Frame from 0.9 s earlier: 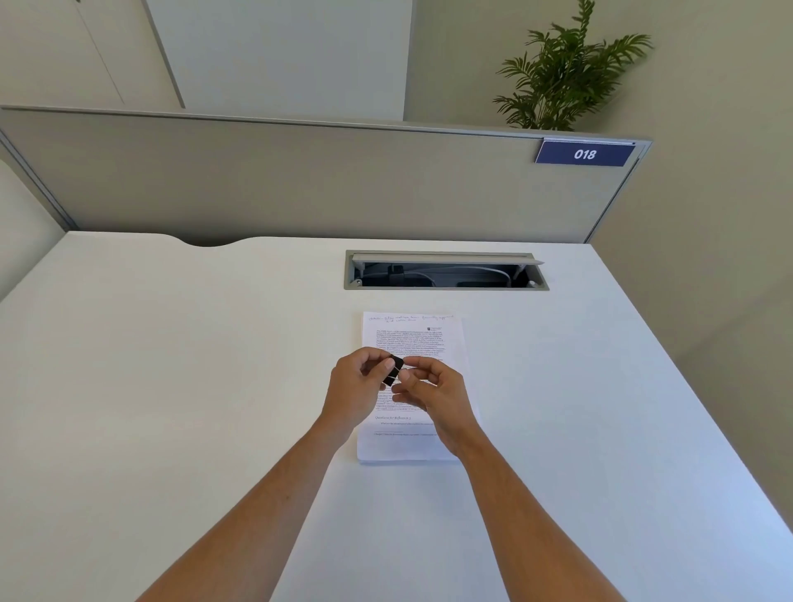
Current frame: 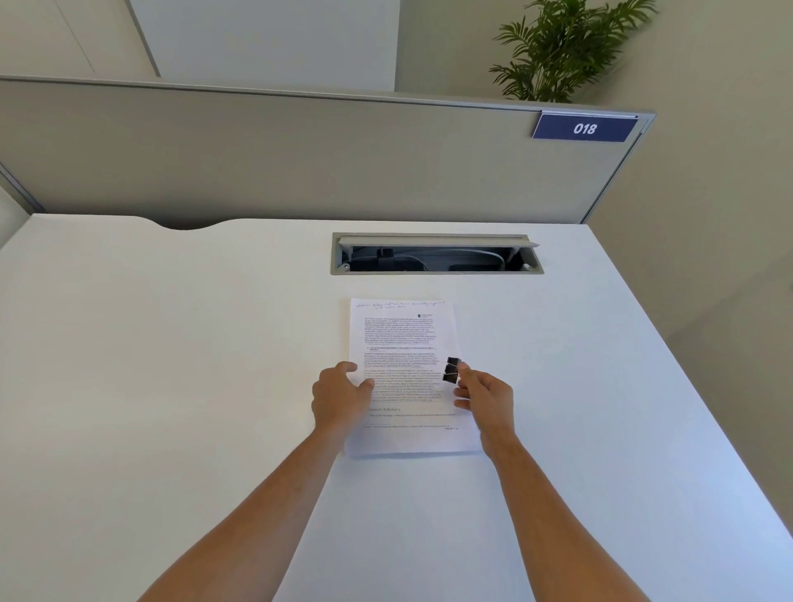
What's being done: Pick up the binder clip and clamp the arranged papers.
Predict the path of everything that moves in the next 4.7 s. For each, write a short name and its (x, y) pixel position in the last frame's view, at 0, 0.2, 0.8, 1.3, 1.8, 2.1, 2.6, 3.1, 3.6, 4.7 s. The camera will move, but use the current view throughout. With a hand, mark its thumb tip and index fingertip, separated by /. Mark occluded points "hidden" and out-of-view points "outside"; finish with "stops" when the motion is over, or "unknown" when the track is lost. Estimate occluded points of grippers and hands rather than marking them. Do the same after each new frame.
black binder clip: (451, 370) (448, 374) (444, 379) (444, 379) (448, 376) (455, 348) (448, 306) (445, 342) (447, 339) (359, 250)
stack of printed papers: (405, 375) (405, 375) (404, 374) (405, 374) (407, 369) (410, 358) (400, 312) (406, 334) stops
left hand: (371, 377)/(355, 366) (377, 383)/(351, 365) (376, 372)/(340, 368) (382, 363)/(345, 367) (385, 356)/(369, 342) (389, 352)/(375, 327) (366, 317)/(352, 295) (375, 331)/(353, 298) (376, 302)/(358, 274) (375, 295)/(369, 277)
right hand: (462, 365)/(454, 376) (461, 369)/(452, 381) (448, 384)/(459, 381) (448, 384)/(459, 380) (459, 376)/(453, 386) (468, 345)/(450, 357) (465, 313)/(454, 304) (459, 349)/(455, 333) (462, 345)/(455, 328) (367, 263)/(364, 229)

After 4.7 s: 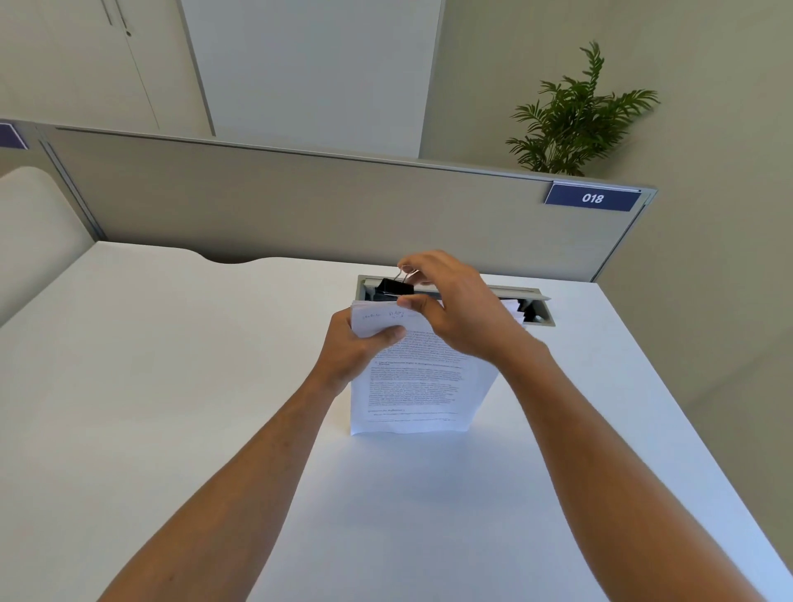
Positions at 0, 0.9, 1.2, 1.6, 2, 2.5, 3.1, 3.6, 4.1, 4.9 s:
black binder clip: (395, 288) (381, 298) (374, 298) (377, 302) (369, 302) (373, 311) (374, 318) (355, 273) (366, 297) (368, 318)
stack of printed papers: (424, 371) (418, 370) (418, 370) (419, 370) (416, 370) (417, 368) (428, 374) (413, 358) (403, 375) (400, 388)
left hand: (403, 330)/(398, 313) (402, 322)/(398, 316) (401, 323)/(400, 316) (403, 321)/(401, 313) (403, 320)/(398, 313) (399, 323)/(401, 314) (400, 370)/(399, 349) (380, 341)/(377, 322) (368, 367)/(348, 330) (371, 387)/(360, 368)
right hand: (401, 299)/(400, 271) (396, 280)/(378, 266) (377, 277)/(373, 270) (381, 282)/(376, 276) (366, 300)/(366, 279) (374, 328)/(372, 247) (465, 391)/(477, 351) (459, 372)/(459, 354) (445, 376)/(447, 367) (440, 390)/(451, 374)

